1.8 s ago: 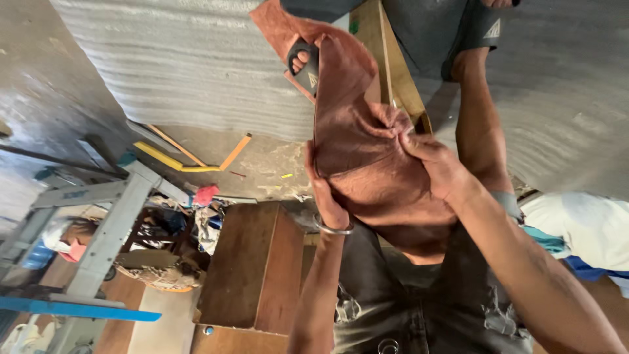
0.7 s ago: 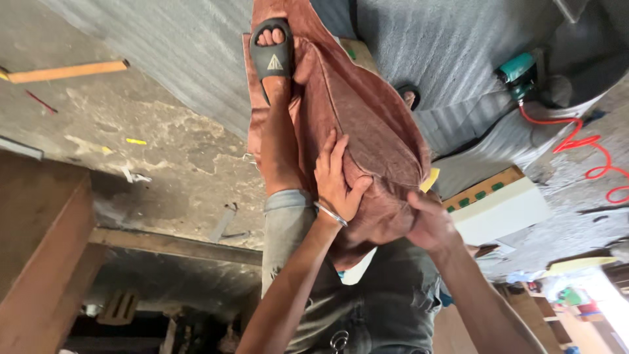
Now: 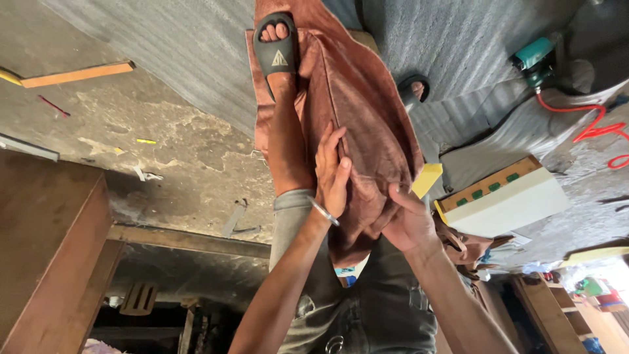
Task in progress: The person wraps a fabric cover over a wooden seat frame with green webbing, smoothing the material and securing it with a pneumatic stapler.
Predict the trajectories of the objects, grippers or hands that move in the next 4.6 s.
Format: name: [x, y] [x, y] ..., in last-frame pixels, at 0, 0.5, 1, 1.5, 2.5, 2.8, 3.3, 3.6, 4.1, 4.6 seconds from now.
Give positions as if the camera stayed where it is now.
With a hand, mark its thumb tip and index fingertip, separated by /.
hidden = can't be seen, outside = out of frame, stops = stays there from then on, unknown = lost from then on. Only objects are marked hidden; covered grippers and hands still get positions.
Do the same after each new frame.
reddish-brown fabric cover: [362, 143] [360, 144] [370, 156] [383, 160] [382, 168] [391, 161] [376, 169] [367, 172] [373, 140] [327, 109]
wooden seat frame with green webbing: [362, 143] [362, 140] [371, 138] [384, 134] [379, 131] [385, 127] [375, 135] [361, 150] [373, 144] [340, 134]
left hand: [344, 160]/[340, 130] [361, 119]/[337, 83] [399, 127]/[399, 92] [414, 126]/[408, 110] [446, 129]/[425, 127] [447, 124]/[424, 122] [454, 131]/[430, 127] [454, 107]/[448, 78] [375, 207]/[328, 160] [375, 214]/[324, 163]
right hand: [393, 185]/[378, 165] [391, 186]/[388, 171] [392, 171]/[394, 151] [415, 175]/[423, 206] [433, 174]/[427, 178] [439, 176]/[431, 197] [415, 194]/[410, 192] [398, 198]/[407, 188] [432, 177]/[424, 193] [339, 202]/[342, 148]

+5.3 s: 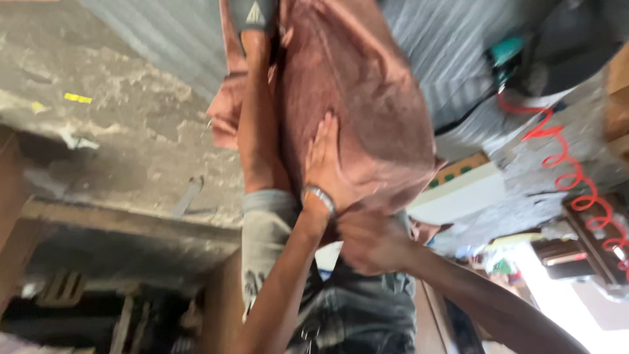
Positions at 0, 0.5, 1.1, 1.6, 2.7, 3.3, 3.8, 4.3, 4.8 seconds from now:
reddish-brown fabric cover: [359, 108] [355, 111] [344, 106] [344, 108] [354, 139] [320, 129] [267, 169] [292, 113] [262, 139]
wooden seat frame with green webbing: [354, 118] [353, 120] [348, 113] [347, 115] [336, 142] [311, 128] [320, 134] [330, 92] [310, 96]
left hand: [379, 185]/[330, 115] [387, 190]/[334, 126] [385, 190]/[331, 125] [379, 192]/[321, 133] [387, 156]/[354, 95] [313, 156]/[302, 111] [284, 231]/[259, 197] [289, 151]/[254, 122] [263, 167]/[201, 113]
right hand: [350, 248]/[346, 235] [404, 107]/[417, 103] [381, 140]/[373, 125] [383, 115]/[400, 118] [385, 209]/[385, 191] [377, 153]/[357, 158] [316, 224]/[329, 218] [354, 167]/[372, 147] [308, 199]/[322, 186]

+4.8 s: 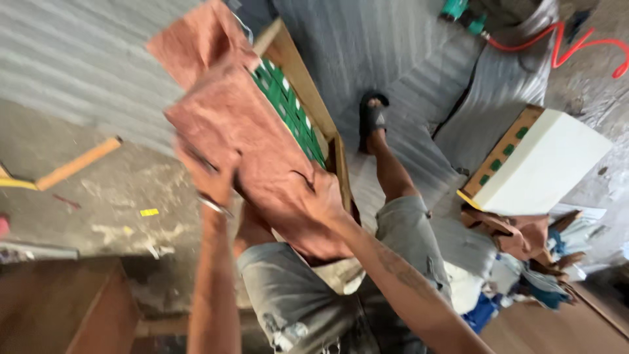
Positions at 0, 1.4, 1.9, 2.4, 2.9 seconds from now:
reddish-brown fabric cover: [251, 152] [206, 163] [227, 160] [256, 183] [256, 183]
wooden seat frame with green webbing: [287, 110] [229, 117] [235, 109] [260, 120] [260, 120]
left hand: [236, 157]/[180, 134] [115, 169]/[81, 175] [171, 168]/[87, 152] [250, 312]/[244, 308] [313, 272]/[316, 258]
right hand: [291, 177]/[306, 165] [297, 168]/[324, 149] [476, 253]/[484, 245] outside/[476, 353] unknown

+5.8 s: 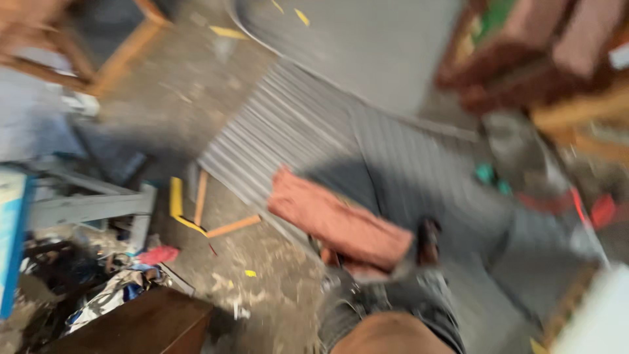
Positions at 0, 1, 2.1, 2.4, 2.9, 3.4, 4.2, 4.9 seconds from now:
reddish-brown fabric cover: [336, 221] [348, 216] [348, 213] [353, 205] [360, 188] [349, 196] [350, 184] [351, 178]
wooden seat frame with green webbing: [344, 205] [360, 204] [360, 204] [362, 199] [366, 186] [360, 198] [344, 185] [344, 179]
left hand: [298, 309]/[295, 308] [405, 245]/[410, 239] [405, 241]/[406, 239] [417, 225]/[408, 227] [427, 200]/[420, 196] [426, 207]/[419, 207] [413, 196]/[408, 193] unknown

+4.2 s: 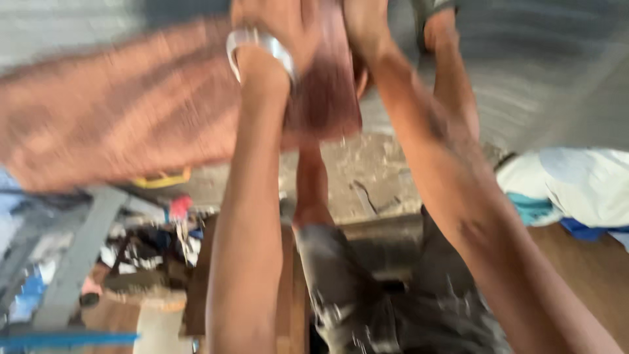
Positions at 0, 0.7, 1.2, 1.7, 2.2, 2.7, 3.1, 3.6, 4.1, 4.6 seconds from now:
reddish-brown fabric cover: [172, 108] [174, 64] [158, 61] [176, 186] [201, 205] [214, 211] [215, 209] [205, 202] [207, 205] [212, 204]
wooden seat frame with green webbing: [182, 84] [176, 51] [157, 35] [196, 106] [230, 116] [236, 120] [234, 116] [232, 112] [217, 120] [220, 131]

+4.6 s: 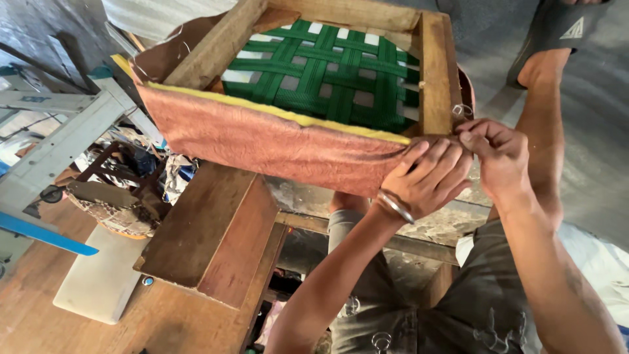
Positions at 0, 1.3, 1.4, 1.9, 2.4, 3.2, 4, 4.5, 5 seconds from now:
reddish-brown fabric cover: [275, 146] [292, 144] [285, 141] [287, 93] [328, 29] [289, 149] [283, 146] [269, 150] [267, 141]
wooden seat frame with green webbing: [319, 74] [329, 54] [331, 57] [355, 33] outside [346, 68] [337, 60] [321, 68] [316, 70]
teal pneumatic stapler with red hose: hidden outside outside outside outside [606, 191] [522, 184] [504, 159] [497, 141]
left hand: [468, 179]/[467, 152] [467, 169]/[457, 145] [468, 167]/[458, 144] [502, 107]/[500, 77] outside [445, 174]/[439, 126] [443, 144]/[429, 147] [434, 158]/[410, 153] [440, 147]/[419, 137]
right hand: [465, 137]/[465, 140] outside outside outside outside [607, 226]/outside [525, 222]/[555, 188] [495, 176]/[512, 193] [482, 160]/[502, 177]

